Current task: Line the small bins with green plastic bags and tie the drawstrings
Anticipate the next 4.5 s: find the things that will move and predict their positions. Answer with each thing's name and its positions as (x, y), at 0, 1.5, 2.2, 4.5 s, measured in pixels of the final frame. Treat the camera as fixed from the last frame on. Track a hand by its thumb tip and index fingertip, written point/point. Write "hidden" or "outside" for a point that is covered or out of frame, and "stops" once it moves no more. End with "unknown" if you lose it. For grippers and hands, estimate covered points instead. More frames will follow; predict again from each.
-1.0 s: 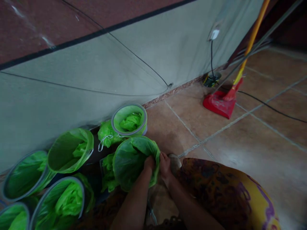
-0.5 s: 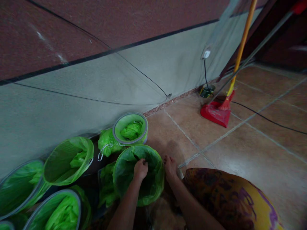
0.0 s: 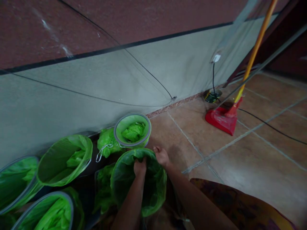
right hand: (154, 148)/(151, 149) (152, 156)/(152, 155) (143, 154)/(142, 152) unknown

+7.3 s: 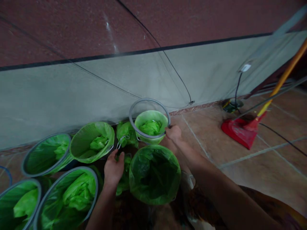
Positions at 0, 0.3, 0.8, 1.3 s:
grey plastic bin rim ring: (150, 119) (154, 160) (156, 167) (153, 167)
left hand: (122, 153)/(119, 150) (127, 155)/(129, 158) (136, 166)/(136, 165) (132, 170)/(130, 169)
right hand: (167, 127)/(168, 132) (179, 159)/(178, 158) (179, 167)/(180, 165) (176, 167)/(178, 165)

